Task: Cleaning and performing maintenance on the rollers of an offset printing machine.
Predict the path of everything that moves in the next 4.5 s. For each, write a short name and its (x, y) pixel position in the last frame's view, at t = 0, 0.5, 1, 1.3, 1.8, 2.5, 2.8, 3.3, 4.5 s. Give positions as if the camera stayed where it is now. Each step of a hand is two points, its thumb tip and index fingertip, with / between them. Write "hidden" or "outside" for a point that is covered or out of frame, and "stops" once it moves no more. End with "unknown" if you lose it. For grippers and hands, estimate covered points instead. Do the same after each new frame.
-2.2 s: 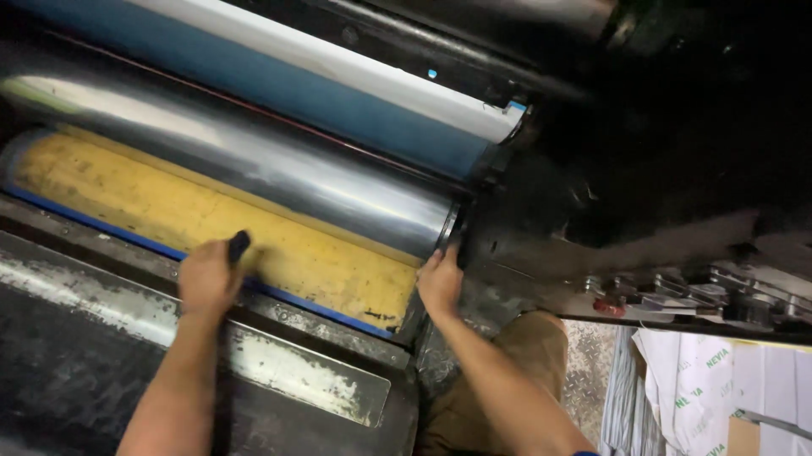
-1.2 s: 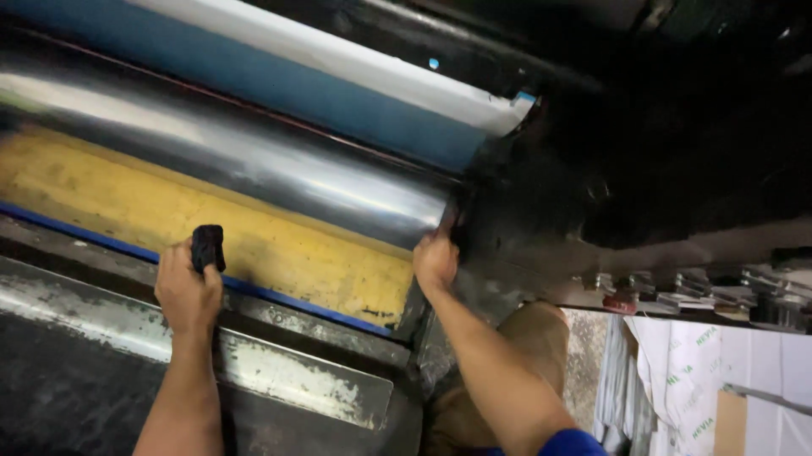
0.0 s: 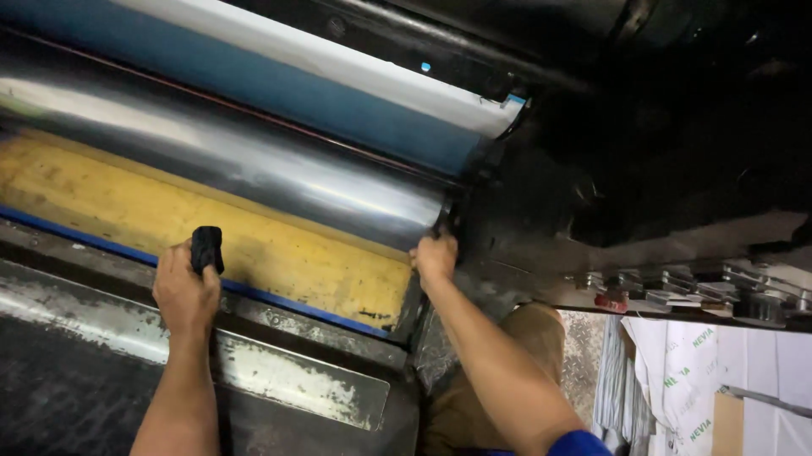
thin metal scraper blade: (441, 224) (440, 230) (439, 237) (433, 246) (435, 231) (431, 239) (434, 230) (433, 238) (441, 232)
right hand: (429, 237)/(431, 225) (429, 232)/(428, 226) (427, 236)/(430, 226) (427, 261)/(439, 236) (424, 254)/(434, 233) (419, 254)/(424, 242) (422, 247)/(420, 238) (419, 252)/(420, 245) (424, 257)/(447, 229)

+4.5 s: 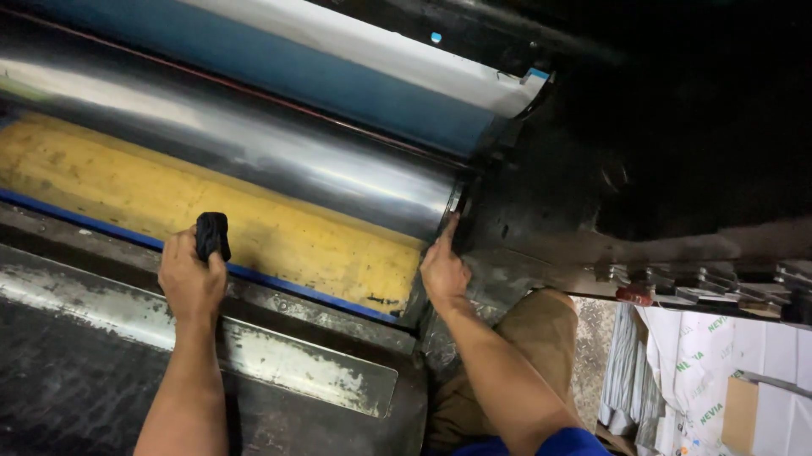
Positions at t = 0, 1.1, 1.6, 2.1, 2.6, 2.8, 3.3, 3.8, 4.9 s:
right hand: (432, 243)/(456, 215) (425, 247)/(457, 219) (427, 244)/(458, 217) (432, 232)/(465, 206) (432, 238)/(461, 209) (433, 238)/(455, 212) (438, 238)/(437, 223) (439, 236)/(439, 227) (437, 236)/(449, 217)

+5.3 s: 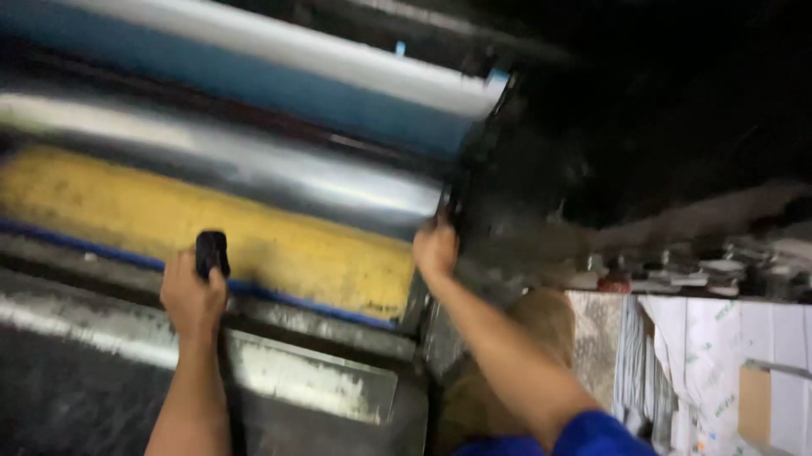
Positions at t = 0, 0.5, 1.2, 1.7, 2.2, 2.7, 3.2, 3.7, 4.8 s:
right hand: (426, 223)/(436, 210) (427, 224)/(436, 214) (423, 244)/(440, 220) (424, 253)/(440, 219) (426, 245)/(443, 213) (420, 241)/(426, 238) (422, 243)/(441, 217) (423, 232)/(431, 223) (413, 230)/(415, 228)

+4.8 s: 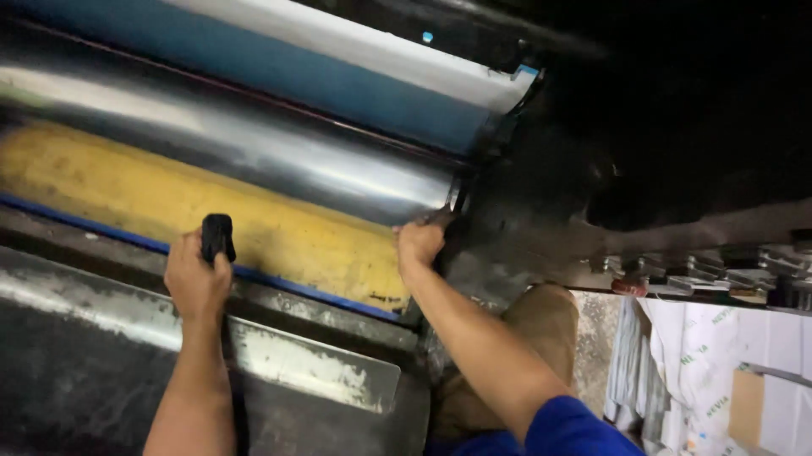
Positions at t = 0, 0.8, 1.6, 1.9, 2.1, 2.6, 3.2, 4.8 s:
black cleaning cloth: (217, 236) (216, 233) (376, 209) (434, 200) (446, 234) (435, 222) (276, 167) (347, 231)
thin metal scraper blade: (441, 215) (443, 218) (493, 313) (495, 327) (502, 305) (498, 309) (500, 325) hidden
left hand: (217, 257)/(205, 241) (215, 249)/(203, 228) (421, 269)/(440, 253) (430, 234)/(447, 208) (432, 258)/(457, 234) (431, 258)/(449, 224) (306, 189)/(284, 161) (346, 258)/(359, 224)
right hand: (416, 227)/(418, 224) (429, 230)/(433, 227) (500, 329)/(493, 324) (493, 333)/(492, 329) (503, 327)/(505, 321) (501, 334)/(502, 325) (501, 346)/(504, 335) (677, 412)/(760, 355)

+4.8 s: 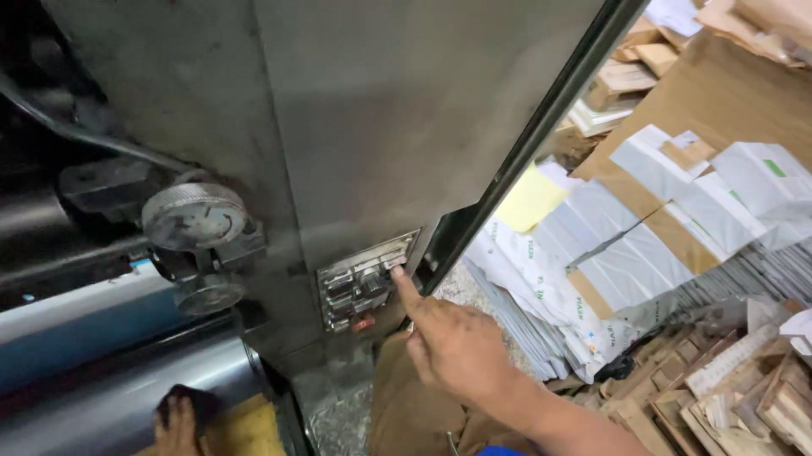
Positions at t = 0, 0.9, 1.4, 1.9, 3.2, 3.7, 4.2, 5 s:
black cleaning cloth: (187, 407) (213, 404) (210, 402) (207, 400) hidden hidden hidden outside
thin metal scraper blade: hidden (396, 328) (386, 323) (376, 317) (383, 311) (395, 306) (405, 314) (374, 286)
left hand: (210, 427)/(190, 393) (222, 414)/(216, 394) unknown
right hand: (416, 336)/(404, 265) (407, 349)/(393, 271) (401, 352)/(395, 278) (392, 357)/(393, 276) (396, 344)/(392, 264) (411, 337)/(399, 257) (419, 346)/(407, 260) (394, 304)/(381, 221)

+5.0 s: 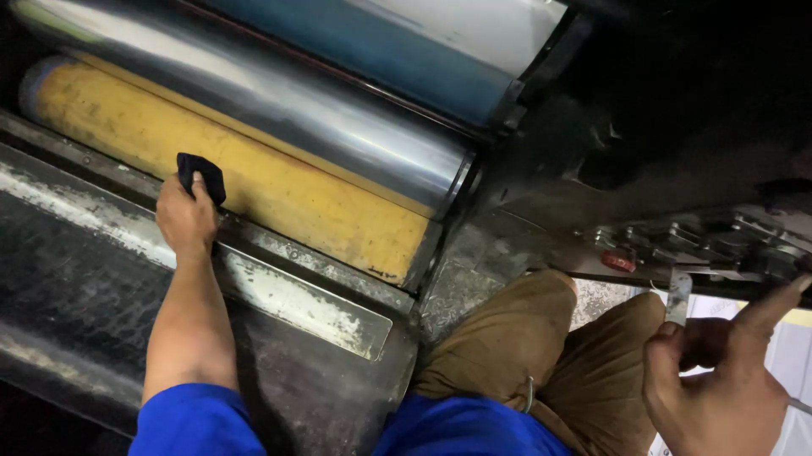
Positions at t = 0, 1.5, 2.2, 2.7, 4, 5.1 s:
thin metal scraper blade: (678, 300) (455, 172) (447, 188) (450, 182) (457, 172) (457, 168)
right hand: (665, 329)/(809, 275) (442, 191)/(464, 173) (433, 204)/(458, 183) (432, 199)/(461, 178) (442, 181)/(462, 164) (442, 177)/(460, 164)

